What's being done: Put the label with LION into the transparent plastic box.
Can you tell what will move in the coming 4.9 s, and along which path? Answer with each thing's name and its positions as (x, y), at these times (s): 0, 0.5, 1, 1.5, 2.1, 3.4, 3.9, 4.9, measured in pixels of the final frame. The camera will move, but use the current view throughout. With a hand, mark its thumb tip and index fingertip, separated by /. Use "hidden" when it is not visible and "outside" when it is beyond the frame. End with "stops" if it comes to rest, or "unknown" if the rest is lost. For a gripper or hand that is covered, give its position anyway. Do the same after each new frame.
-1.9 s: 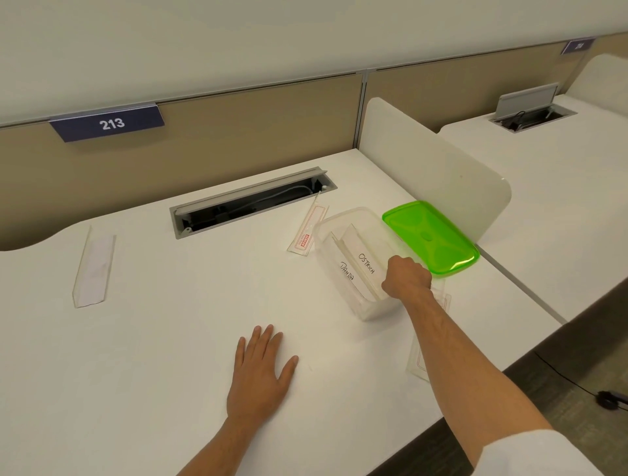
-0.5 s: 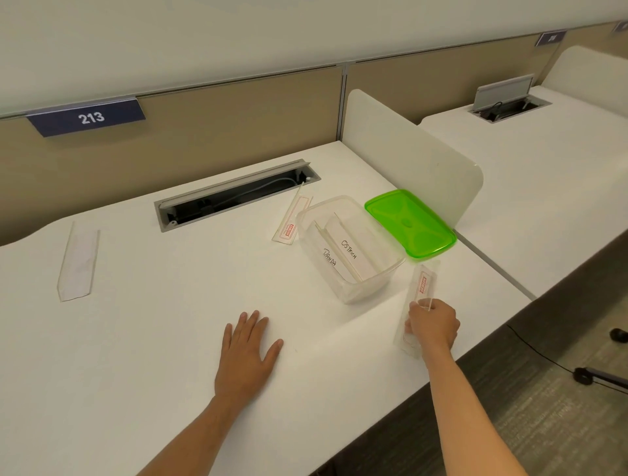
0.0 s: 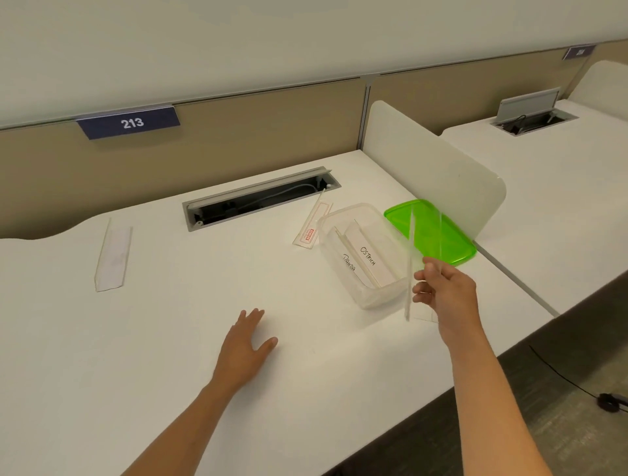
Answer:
clear label holder marked LION: (422, 267) (287, 291) (230, 358) (210, 384) (193, 355) (215, 340) (274, 298) (348, 247)
left hand: (274, 336)/(260, 309) (230, 334)/(200, 290) (203, 361)/(188, 316) (170, 377)/(165, 365) (149, 350)/(146, 354) (162, 328)/(171, 327) (220, 329)/(222, 319) (242, 348)/(234, 320)
right hand: (426, 267)/(422, 261) (290, 291)/(284, 290) (233, 346)/(228, 345) (218, 343)/(214, 361) (245, 307)/(229, 325) (259, 329)/(255, 318) (313, 299)/(314, 286) (367, 259)/(380, 256)

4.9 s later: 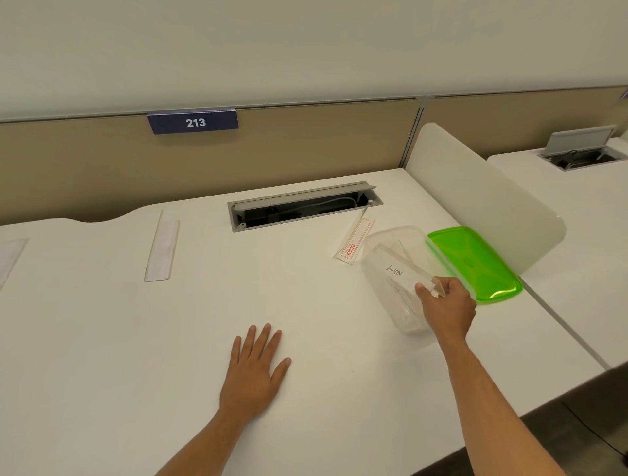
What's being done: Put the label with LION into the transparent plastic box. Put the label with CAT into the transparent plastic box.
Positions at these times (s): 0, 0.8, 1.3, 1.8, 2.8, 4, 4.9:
clear label holder marked LION: (400, 272) (395, 283) (393, 283) (392, 283) (392, 283) hidden hidden
clear label holder marked CAT: (354, 238) (354, 238) (354, 238) (354, 238) (331, 244) (261, 334) (259, 346)
left hand: (284, 359)/(276, 329) (284, 359)/(276, 329) (284, 356)/(267, 325) (283, 339)/(267, 311) (282, 337)/(267, 309) (236, 355)/(217, 316) (230, 378)/(214, 338)
right hand: (418, 285)/(432, 284) (413, 306)/(421, 295) (369, 254)/(376, 244) (332, 271)/(348, 247) (325, 278)/(332, 258) (310, 324)/(304, 321) (307, 324)/(296, 331)

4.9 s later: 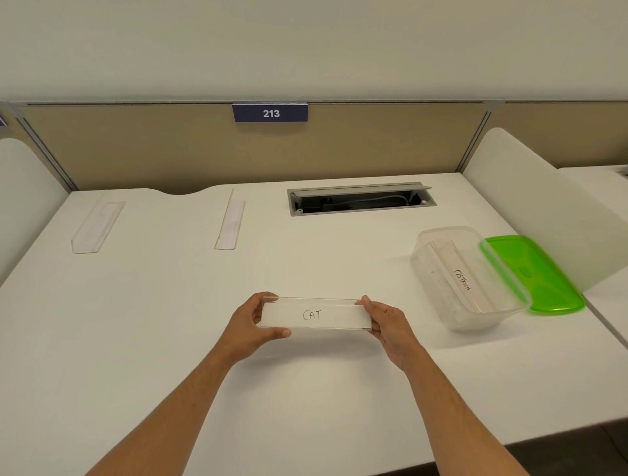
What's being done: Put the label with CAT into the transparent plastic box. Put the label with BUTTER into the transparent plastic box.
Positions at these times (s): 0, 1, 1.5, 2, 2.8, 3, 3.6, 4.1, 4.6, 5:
clear label holder marked CAT: (315, 314) (317, 308) (317, 310) (330, 315) (397, 274) (437, 258) (456, 265) (447, 272) (445, 278) (445, 278)
left hand: (290, 335)/(278, 300) (290, 328)/(279, 299) (288, 329)/(279, 299) (301, 330)/(296, 300) (335, 321)/(328, 296) (335, 323)/(330, 299) (333, 323)/(329, 299) (334, 323)/(330, 299) (333, 323)/(329, 299) (326, 322)/(324, 298)
right hand: (362, 299)/(350, 306) (349, 327)/(356, 292) (350, 332)/(356, 299) (357, 339)/(356, 304) (411, 311)/(428, 281) (439, 294)/(468, 273) (455, 291)/(485, 275) (447, 297)/(473, 290) (457, 278)/(470, 275) (353, 274)/(366, 260)

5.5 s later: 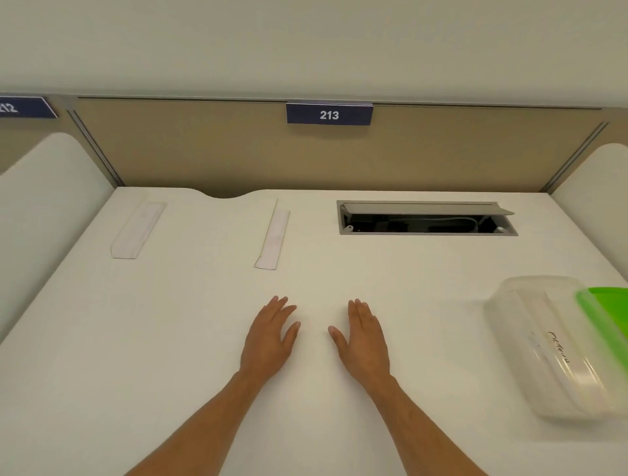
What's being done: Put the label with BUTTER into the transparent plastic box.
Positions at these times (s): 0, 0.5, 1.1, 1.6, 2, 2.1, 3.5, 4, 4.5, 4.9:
clear label holder marked BUTTER: (273, 238) (273, 238) (276, 240) (297, 263) (322, 307) (322, 316) (326, 360) (333, 363) (340, 374) (345, 383)
left hand: (296, 323)/(293, 306) (267, 263)/(254, 249) (253, 255)/(251, 265) (268, 289)/(277, 292) (303, 345)/(310, 351) (304, 354)/(312, 358) (300, 359)/(283, 339) (307, 371)/(294, 344) (313, 387)/(299, 358) (319, 398)/(305, 367)
right hand: (334, 325)/(355, 300) (324, 320)/(345, 297) (324, 320)/(345, 298) (329, 315)/(345, 300) (321, 325)/(326, 321) (316, 340)/(329, 325) (363, 411)/(363, 360) (375, 401)/(376, 356) (384, 412)/(384, 368) (391, 420)/(390, 375)

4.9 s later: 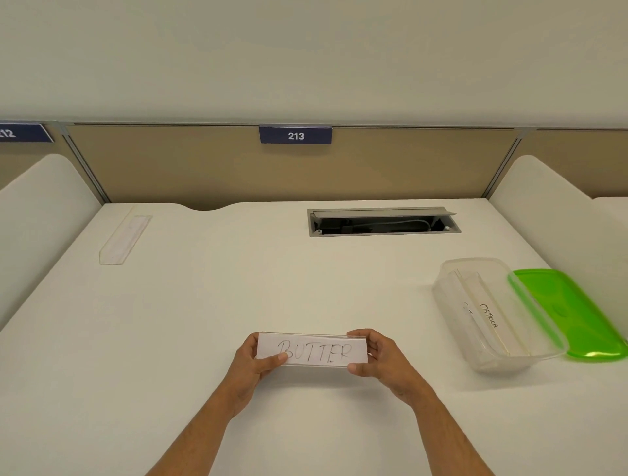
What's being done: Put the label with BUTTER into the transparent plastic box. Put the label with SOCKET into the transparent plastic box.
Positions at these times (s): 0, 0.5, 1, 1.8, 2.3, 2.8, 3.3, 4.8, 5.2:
clear label holder marked BUTTER: (312, 350) (331, 358) (368, 356) (503, 301) (506, 300) (495, 311) stops
left hand: (288, 359)/(277, 341) (307, 365)/(299, 343) (335, 347)/(328, 330) (346, 371)/(334, 339) (345, 369)/(333, 338) (343, 370)/(334, 339) (344, 370)/(333, 339) (174, 313)/(168, 299) (147, 276)/(138, 263)
right hand: (348, 373)/(349, 340) (359, 381)/(360, 353) (392, 388)/(396, 359) (500, 332)/(530, 325) (508, 328)/(531, 322) (519, 340)/(525, 332) (496, 313)/(505, 307) (235, 305)/(253, 285) (224, 294)/(244, 276)

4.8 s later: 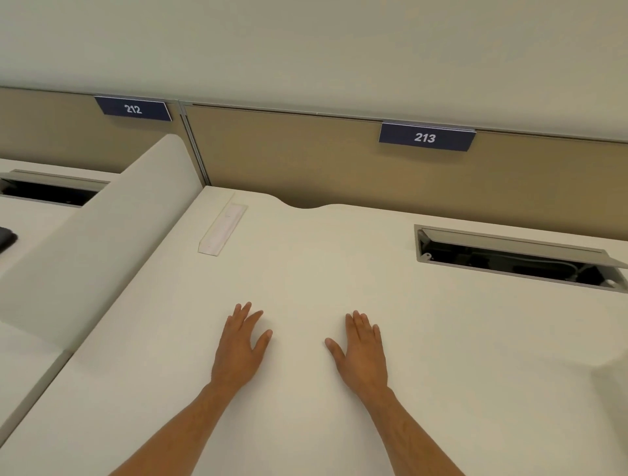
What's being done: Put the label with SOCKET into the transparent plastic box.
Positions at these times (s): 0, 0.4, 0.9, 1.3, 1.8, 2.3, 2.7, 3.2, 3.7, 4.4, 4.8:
clear label holder marked SOCKET: (222, 228) (222, 228) (226, 225) (232, 242) (289, 282) (364, 342) (386, 360) (417, 402) (441, 409) (441, 407) (447, 408)
left hand: (266, 330)/(260, 310) (241, 277)/(234, 261) (213, 248)/(210, 242) (220, 266)/(223, 260) (270, 324)/(271, 314) (333, 382)/(332, 371) (383, 421)/(378, 411) (391, 363)/(385, 356) (404, 408)/(396, 381) (402, 410)/(393, 374) (405, 411)/(398, 376)
right hand: (330, 336)/(351, 312) (319, 318)/(339, 297) (319, 316)/(339, 297) (322, 317)/(340, 299) (321, 331)/(324, 322) (352, 348)/(354, 341) (376, 395)/(383, 365) (435, 462)/(427, 412) (482, 461)/(485, 410) (495, 471)/(501, 420) outside/(507, 422)

